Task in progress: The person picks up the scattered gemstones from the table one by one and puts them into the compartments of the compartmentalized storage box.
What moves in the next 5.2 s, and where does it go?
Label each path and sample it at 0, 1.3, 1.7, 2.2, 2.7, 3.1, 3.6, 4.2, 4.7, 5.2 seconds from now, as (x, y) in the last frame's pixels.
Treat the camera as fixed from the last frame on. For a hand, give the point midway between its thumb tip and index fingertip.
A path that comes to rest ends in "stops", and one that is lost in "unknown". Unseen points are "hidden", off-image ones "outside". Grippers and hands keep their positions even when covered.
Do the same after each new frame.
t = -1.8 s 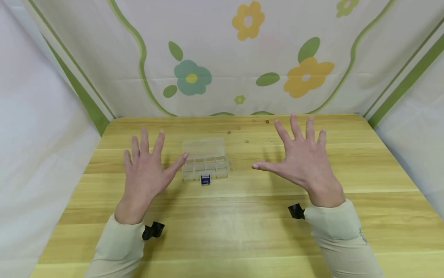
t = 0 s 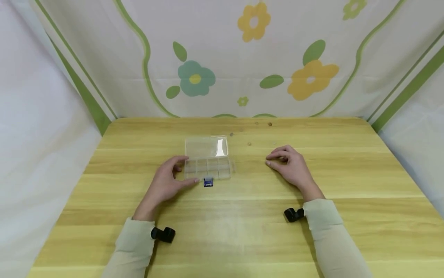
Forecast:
small pale gemstone: hidden hidden hidden (260, 160) (241, 162) (230, 165) (227, 164) (228, 165) (224, 166) (219, 168)
right hand: (268, 161) (268, 162) (267, 162) (262, 158) (243, 162) (232, 164) (228, 164) (228, 165) (237, 158) (252, 145)

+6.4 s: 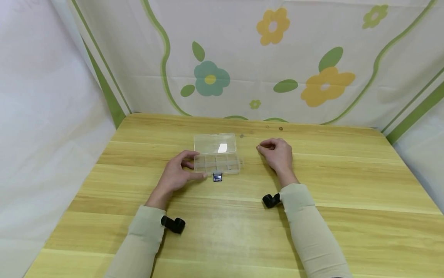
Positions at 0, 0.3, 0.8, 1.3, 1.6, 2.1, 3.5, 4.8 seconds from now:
small amber gemstone: (257, 147) (257, 146) (251, 145) (238, 150) (235, 154) (235, 155) hidden hidden
right hand: (260, 146) (260, 145) (253, 145) (241, 151) (236, 154) (235, 156) (249, 152) (282, 146)

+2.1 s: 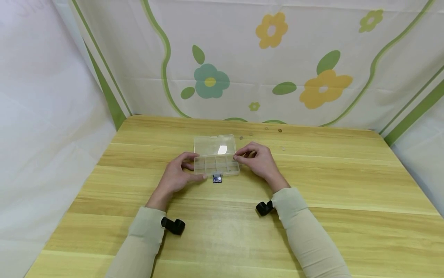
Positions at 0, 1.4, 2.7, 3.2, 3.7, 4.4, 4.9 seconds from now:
small clear white gemstone: (283, 148) (283, 148) (283, 148) (281, 149) (282, 149) (274, 147) (262, 148)
right hand: (235, 157) (249, 153) (281, 148) (285, 148) (285, 148) (277, 148) (264, 148)

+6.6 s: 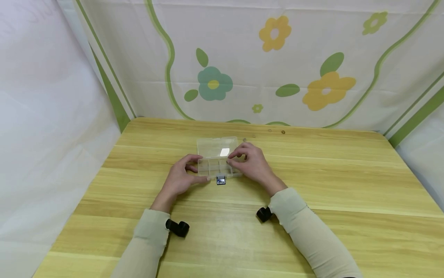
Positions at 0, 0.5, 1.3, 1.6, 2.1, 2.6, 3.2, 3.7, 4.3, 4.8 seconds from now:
right hand: (227, 162) (227, 162) (233, 157) (240, 154) (244, 153) (248, 151) (249, 145) (246, 142) stops

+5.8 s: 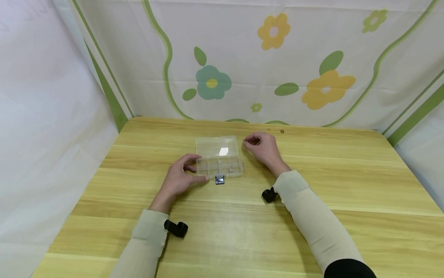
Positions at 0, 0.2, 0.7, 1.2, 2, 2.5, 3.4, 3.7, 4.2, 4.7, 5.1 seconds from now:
small gray gemstone: (243, 142) (242, 143) (239, 146) (234, 149) (225, 162) (227, 165) (223, 171) stops
right hand: (244, 143) (243, 143) (239, 146) (234, 150) (226, 164) (227, 168) (227, 169) (229, 164) (231, 160) (237, 154) (242, 150)

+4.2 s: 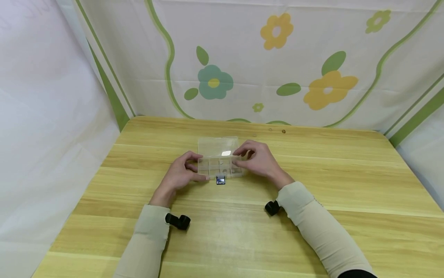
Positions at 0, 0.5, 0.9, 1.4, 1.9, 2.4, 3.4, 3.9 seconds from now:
right hand: (233, 160) (238, 154) (243, 150) (250, 143) (255, 137) stops

